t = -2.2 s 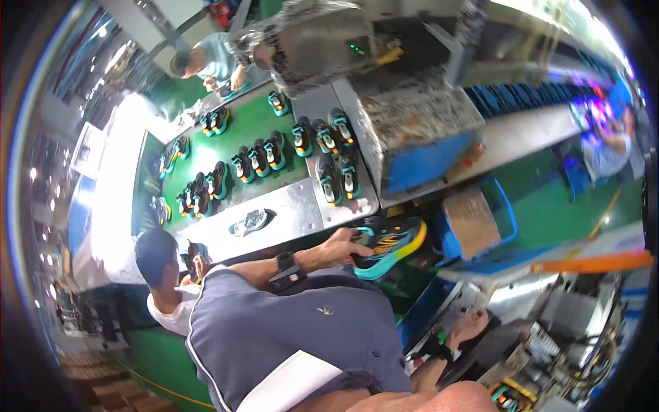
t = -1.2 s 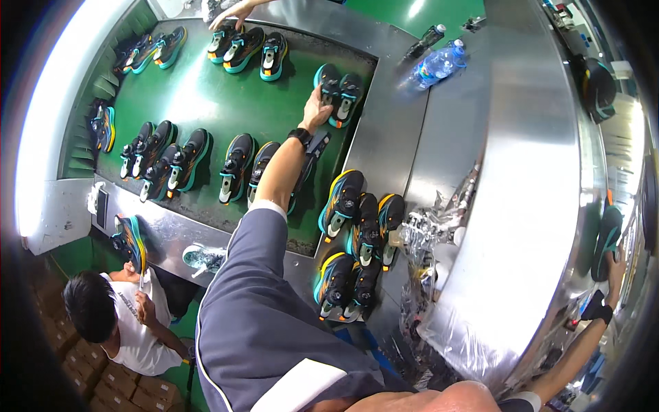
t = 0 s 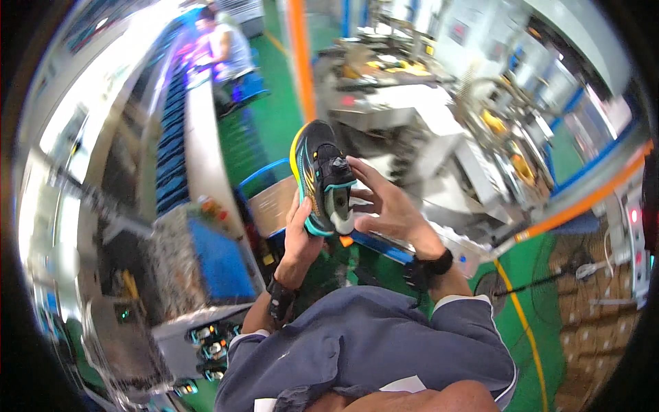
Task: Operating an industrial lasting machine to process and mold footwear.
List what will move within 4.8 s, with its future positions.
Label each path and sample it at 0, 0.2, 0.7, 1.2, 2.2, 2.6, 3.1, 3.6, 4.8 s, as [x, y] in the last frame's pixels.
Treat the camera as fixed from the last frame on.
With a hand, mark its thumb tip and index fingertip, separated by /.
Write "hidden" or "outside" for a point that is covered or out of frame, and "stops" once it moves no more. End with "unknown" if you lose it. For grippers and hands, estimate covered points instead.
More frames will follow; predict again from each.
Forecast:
black sneaker with teal and yellow sole: [323, 177] [436, 159] [521, 184] [478, 134] [445, 129] hidden hidden hidden hidden
black sneaker with teal and yellow sole: hidden [514, 141] [466, 129] [444, 128] [305, 253] [264, 376] [201, 411] [184, 406] hidden
left hand: [306, 195]/[320, 176] [426, 180]/[413, 157] [475, 149]/[455, 135] [430, 146]/[430, 144] [316, 267]/[306, 265] [279, 368]/[278, 365] [208, 400]/[215, 402] [192, 391]/[195, 401] [346, 194]/[354, 176]
right hand: [354, 226]/[350, 163] [437, 177]/[449, 158] [523, 191]/[534, 185] [483, 128]/[492, 129] [373, 212]/[368, 211] [281, 170]/[278, 165] unknown

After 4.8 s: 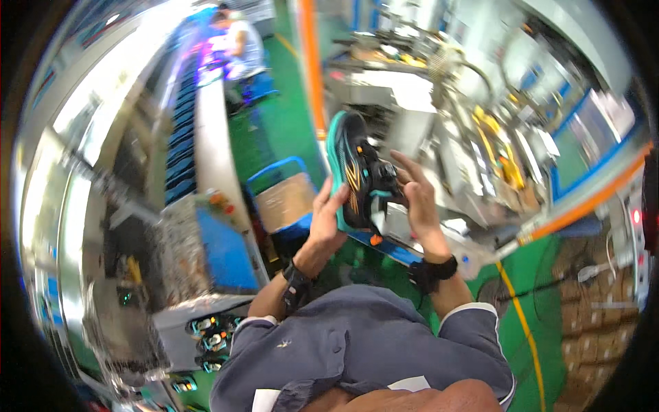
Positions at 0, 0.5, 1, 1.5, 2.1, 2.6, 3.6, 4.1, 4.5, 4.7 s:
black sneaker with teal sole: [355, 173] [502, 177] [500, 150] [455, 135] [450, 133] hidden hidden hidden hidden hidden
black sneaker with teal sole: hidden [468, 133] [454, 138] [332, 163] [320, 266] [256, 375] [221, 376] stops
left hand: [347, 187]/[356, 171] [469, 146]/[459, 145] [454, 139]/[452, 140] [330, 183]/[326, 177] [322, 282]/[319, 280] [260, 374]/[264, 374] [234, 366]/[230, 379] stops
right hand: [405, 180]/[396, 152] [506, 186]/[517, 180] [507, 147]/[516, 148] [454, 128]/[466, 128] [375, 220]/[372, 216] [267, 164]/[266, 160] unknown

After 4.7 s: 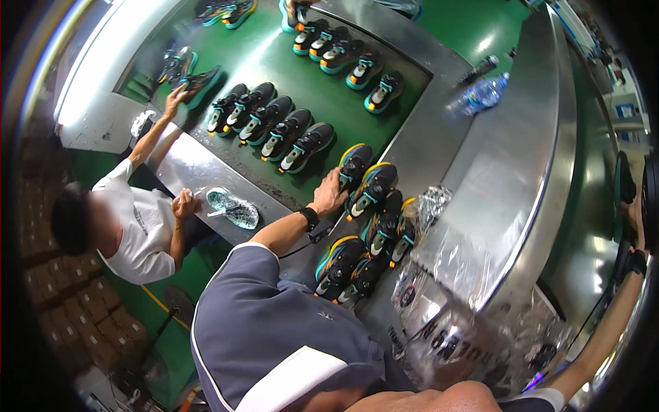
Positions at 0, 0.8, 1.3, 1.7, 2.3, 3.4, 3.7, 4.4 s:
black sneaker with teal sole: [353, 167] [339, 184] stops
black sneaker with teal sole: [624, 180] outside outside outside outside outside hidden hidden
black sneaker with teal and yellow sole: hidden outside outside outside outside [311, 384] [309, 293] hidden
left hand: [346, 193]/[338, 167] outside outside outside outside [300, 380]/[305, 368] [299, 294]/[304, 284] [354, 114]/[353, 116]
right hand: [628, 205]/[635, 185] outside outside outside outside [310, 390]/[315, 391] [372, 410]/[376, 407] [424, 377]/[434, 378]

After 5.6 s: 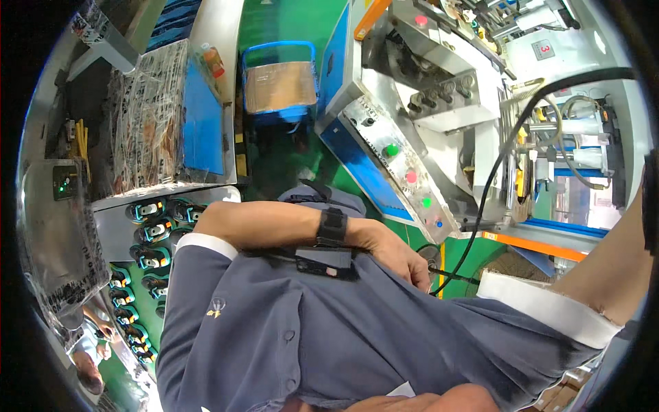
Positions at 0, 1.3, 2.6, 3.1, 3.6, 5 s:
left hand: [414, 304]/[412, 311] [427, 276]/[434, 281] [443, 266]/[454, 263] [352, 233]/[379, 201] [150, 241]/[157, 208] [353, 123]/[384, 123]
right hand: [478, 59]/[421, 7] [519, 124]/[485, 77] unknown

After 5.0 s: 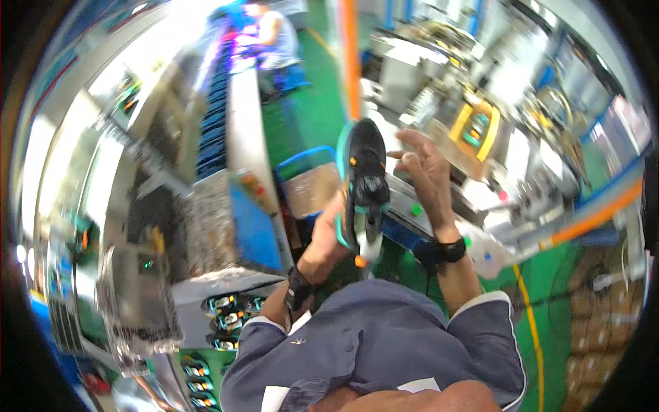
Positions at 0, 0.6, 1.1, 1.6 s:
black sneaker with teal sole: [364, 187] [520, 184] [524, 162] [481, 138]
black sneaker with teal sole: [475, 129] [475, 129] [476, 131] [378, 135]
left hand: [341, 190]/[367, 183] [485, 137]/[475, 137] [479, 136]/[475, 134] [371, 149]/[365, 146]
right hand: [403, 156]/[401, 135] [525, 192]/[535, 186] [528, 156]/[537, 156] [486, 126]/[492, 127]

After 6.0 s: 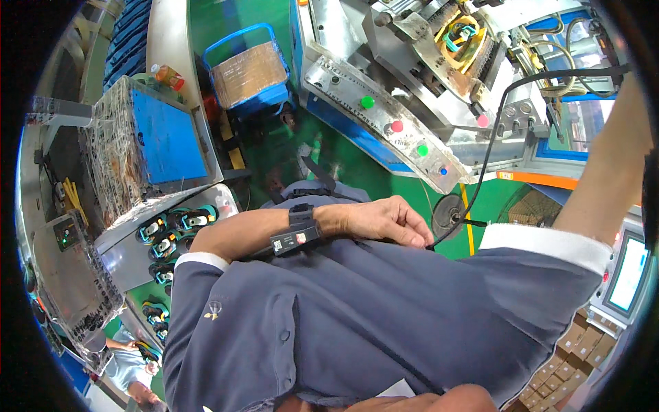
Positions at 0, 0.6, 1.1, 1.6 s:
left hand: [419, 244]/[428, 245] [409, 187]/[422, 196] [417, 211]/[436, 222] [422, 194]/[436, 208]

